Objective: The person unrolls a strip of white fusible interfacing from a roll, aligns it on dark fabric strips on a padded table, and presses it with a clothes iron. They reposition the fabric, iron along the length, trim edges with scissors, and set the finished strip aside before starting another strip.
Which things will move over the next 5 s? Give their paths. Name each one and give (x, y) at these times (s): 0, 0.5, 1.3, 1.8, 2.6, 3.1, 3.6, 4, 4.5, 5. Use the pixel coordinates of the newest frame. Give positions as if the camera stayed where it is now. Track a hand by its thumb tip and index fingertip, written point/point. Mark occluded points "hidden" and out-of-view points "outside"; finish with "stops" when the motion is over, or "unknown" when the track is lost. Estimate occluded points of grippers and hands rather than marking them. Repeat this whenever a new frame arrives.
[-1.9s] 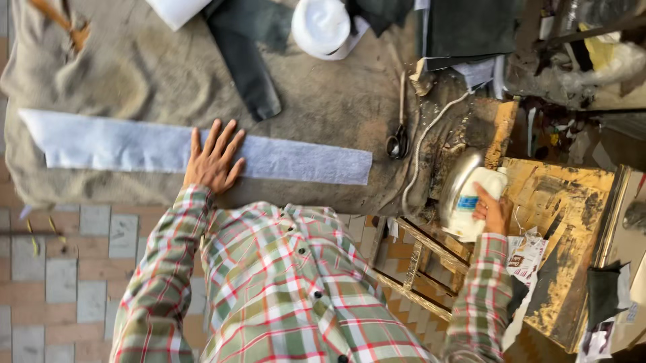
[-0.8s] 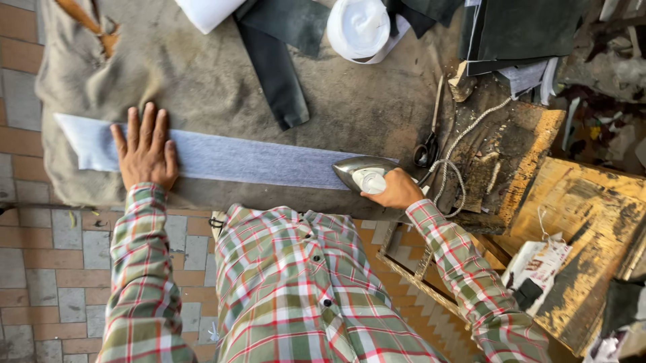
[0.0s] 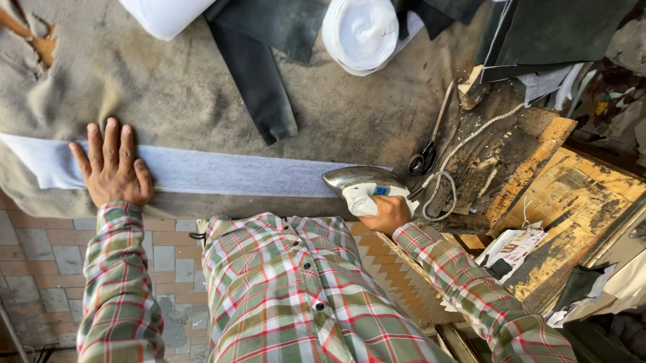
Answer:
white clothes iron: (365, 190) (370, 188) (291, 182) (289, 178) (283, 182) (282, 184) (291, 179) (288, 178) (212, 175) (219, 181)
left hand: (137, 160)/(127, 126) (140, 163)/(126, 126) (134, 156)/(117, 124) (98, 159)/(63, 119) (38, 162)/outside (11, 166)/outside (45, 131)/(18, 131) (53, 125)/(20, 119) (66, 133)/(44, 123) (61, 145)/(34, 129)
right hand: (358, 208)/(372, 207) (369, 204)/(385, 192) (284, 196)/(307, 190) (289, 197)/(308, 193) (285, 202)/(296, 200) (281, 201)/(294, 197) (290, 190)/(300, 178) (289, 195)/(306, 182) (213, 199)/(230, 190) (216, 208)/(227, 204)

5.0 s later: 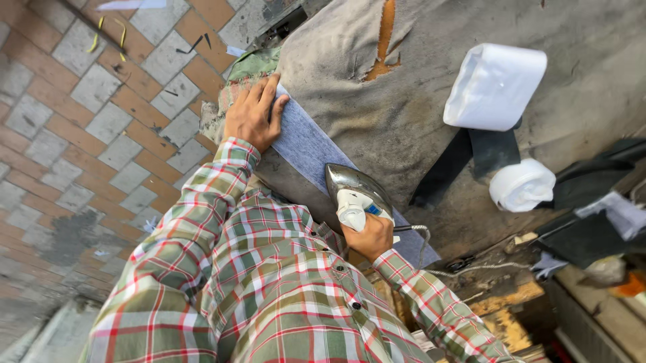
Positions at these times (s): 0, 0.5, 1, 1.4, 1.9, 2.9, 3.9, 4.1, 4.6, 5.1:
white clothes iron: (357, 200) (355, 192) (338, 178) (318, 159) (318, 166) (312, 183) (289, 142) (288, 142) (285, 140) (297, 173)
left hand: (283, 99)/(275, 73) (281, 92)/(275, 71) (291, 86)/(281, 66) (301, 96)/(285, 70) (292, 102)/(287, 60) (302, 93)/(287, 66) (273, 84)/(273, 76) (269, 92)/(271, 79) (280, 100)/(279, 67) (291, 89)/(291, 53)
right hand: (341, 217)/(351, 220) (344, 209)/(358, 207) (337, 195)/(348, 190) (315, 174)/(329, 175) (306, 189)/(313, 193) (307, 187)/(313, 200) (268, 143)/(274, 156) (267, 145)/(269, 152) (267, 138)/(271, 157) (294, 173)/(291, 191)

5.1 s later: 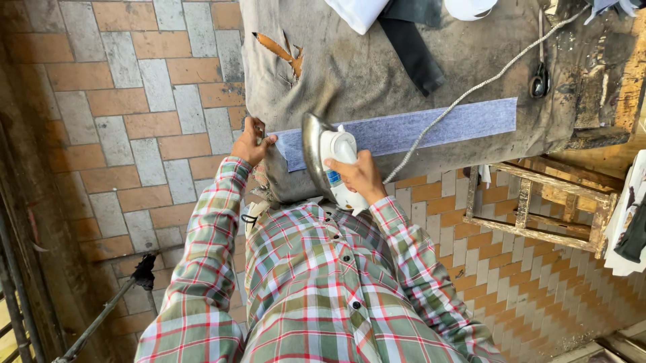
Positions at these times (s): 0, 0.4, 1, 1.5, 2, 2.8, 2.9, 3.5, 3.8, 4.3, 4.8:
white clothes iron: (331, 161) (335, 158) (334, 157) (347, 160) (378, 149) (374, 147) (370, 143) (458, 149) (581, 112) (475, 126) (473, 137)
left hand: (280, 132)/(261, 119) (287, 135)/(264, 126) (282, 144)/(264, 133) (273, 133)/(253, 125) (330, 152)/(324, 124) (325, 157)/(318, 132) (324, 153)/(317, 127) (330, 145)/(325, 117) (330, 144)/(324, 117) (355, 134)/(352, 121) (348, 151)/(346, 139)
right hand: (329, 162)/(342, 175) (328, 154)/(342, 166) (326, 162)/(334, 170) (347, 159)/(361, 173) (373, 147)/(391, 157) (369, 153)/(380, 161) (367, 148)/(376, 154) (461, 156)/(468, 150) (551, 134)/(559, 132) (483, 141)/(485, 139) (482, 154)/(487, 150)

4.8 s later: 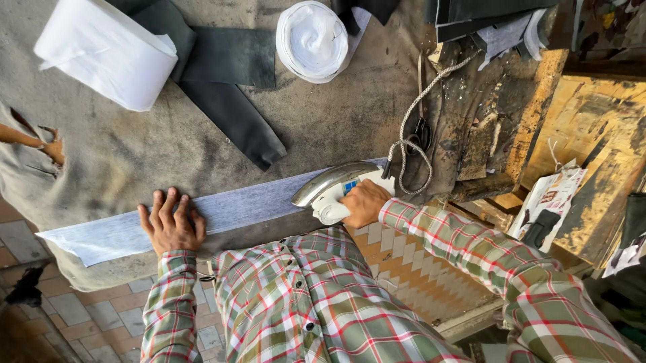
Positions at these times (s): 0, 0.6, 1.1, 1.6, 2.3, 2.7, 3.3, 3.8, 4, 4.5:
white clothes iron: (341, 192) (335, 181) (426, 167) (500, 136) (497, 143) stops
dark strip backed with white interfacing: (227, 211) (227, 211) (227, 211) (227, 211) (227, 211) (227, 211) (239, 198) (246, 235) (253, 260) (273, 227)
left hand: (192, 210)/(186, 198) (185, 200)/(178, 185) (192, 197)/(194, 183) (202, 190)/(198, 169) (366, 231)/(375, 212) (322, 174)/(320, 163) (230, 191)/(216, 168) (209, 205)/(205, 189) (158, 227)/(162, 218) (12, 270)/(14, 253)
right hand: (344, 216)/(351, 210) (335, 207)/(341, 199) (441, 162)/(444, 172) (551, 151)/(515, 134) (534, 237)/(519, 209) (319, 219)/(312, 188) (353, 173)/(356, 166) (375, 281)/(369, 274) (397, 300)/(391, 295) (431, 201)/(421, 205)

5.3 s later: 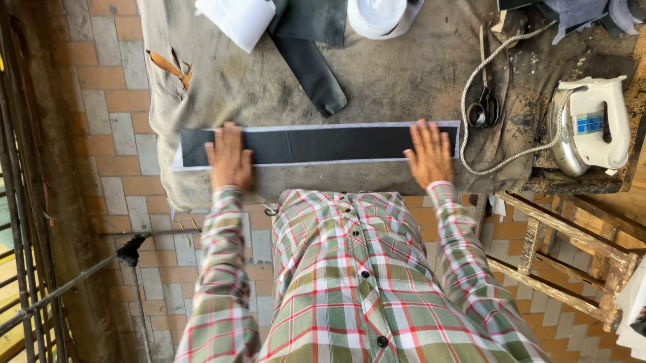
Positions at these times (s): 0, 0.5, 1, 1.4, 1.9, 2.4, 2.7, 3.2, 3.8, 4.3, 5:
dark strip backed with white interfacing: (318, 144) (318, 144) (337, 142) (341, 139) (470, 77) outside outside stops
dark fabric strip: (301, 58) (301, 58) (301, 58) (301, 58) (301, 58) (301, 58) (301, 58) (300, 54) (435, 146) (304, 132) (297, 129)
left hand: (248, 151)/(236, 126) (213, 146)/(175, 129) (318, 149)/(307, 138) (359, 193)/(364, 145) (291, 165)/(262, 133) (307, 182)/(268, 152) (309, 183)/(269, 154) (312, 165)/(268, 134) (314, 176)/(305, 163) (178, 122)/(169, 120) (270, 150)/(256, 125)
right hand: (404, 151)/(412, 124) (437, 141)/(458, 126) (367, 141)/(371, 134) (351, 171)/(368, 138) (559, 48)/(586, 28) outside outside (326, 119)/(328, 102) outside (462, 118)/(464, 118) (388, 154)/(385, 130)

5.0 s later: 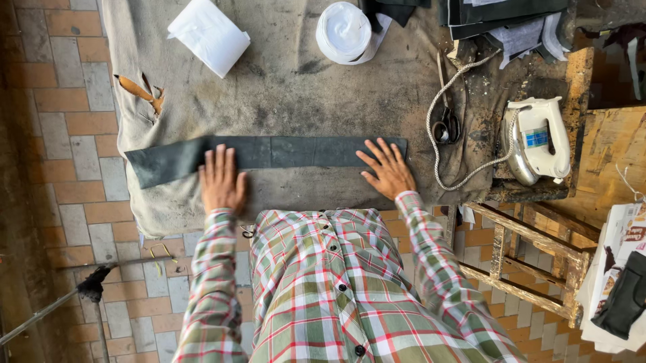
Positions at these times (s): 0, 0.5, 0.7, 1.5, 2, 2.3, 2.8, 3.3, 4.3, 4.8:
wide flattened white interfacing roll: (209, 36) (209, 36) (209, 36) (294, 112) (276, 133) (248, 157) (201, 164) (118, 146) (106, 156) (87, 163)
left hand: (244, 173)/(229, 148) (197, 186)/(173, 168) (187, 174)/(165, 155) (268, 109)/(249, 71) (253, 139)/(234, 102) (231, 153)/(220, 126) (183, 165)/(166, 140) (93, 171)/(72, 146) (111, 172)/(93, 168) (82, 171)/(67, 158)
right hand: (361, 173)/(356, 150) (391, 163)/(384, 143) (392, 162)/(388, 142) (336, 161)/(348, 134) (328, 163)/(331, 156) (394, 146)/(400, 138) (419, 151)/(424, 139) (423, 140)/(434, 121) (401, 137)/(417, 117) (395, 139)/(406, 126)

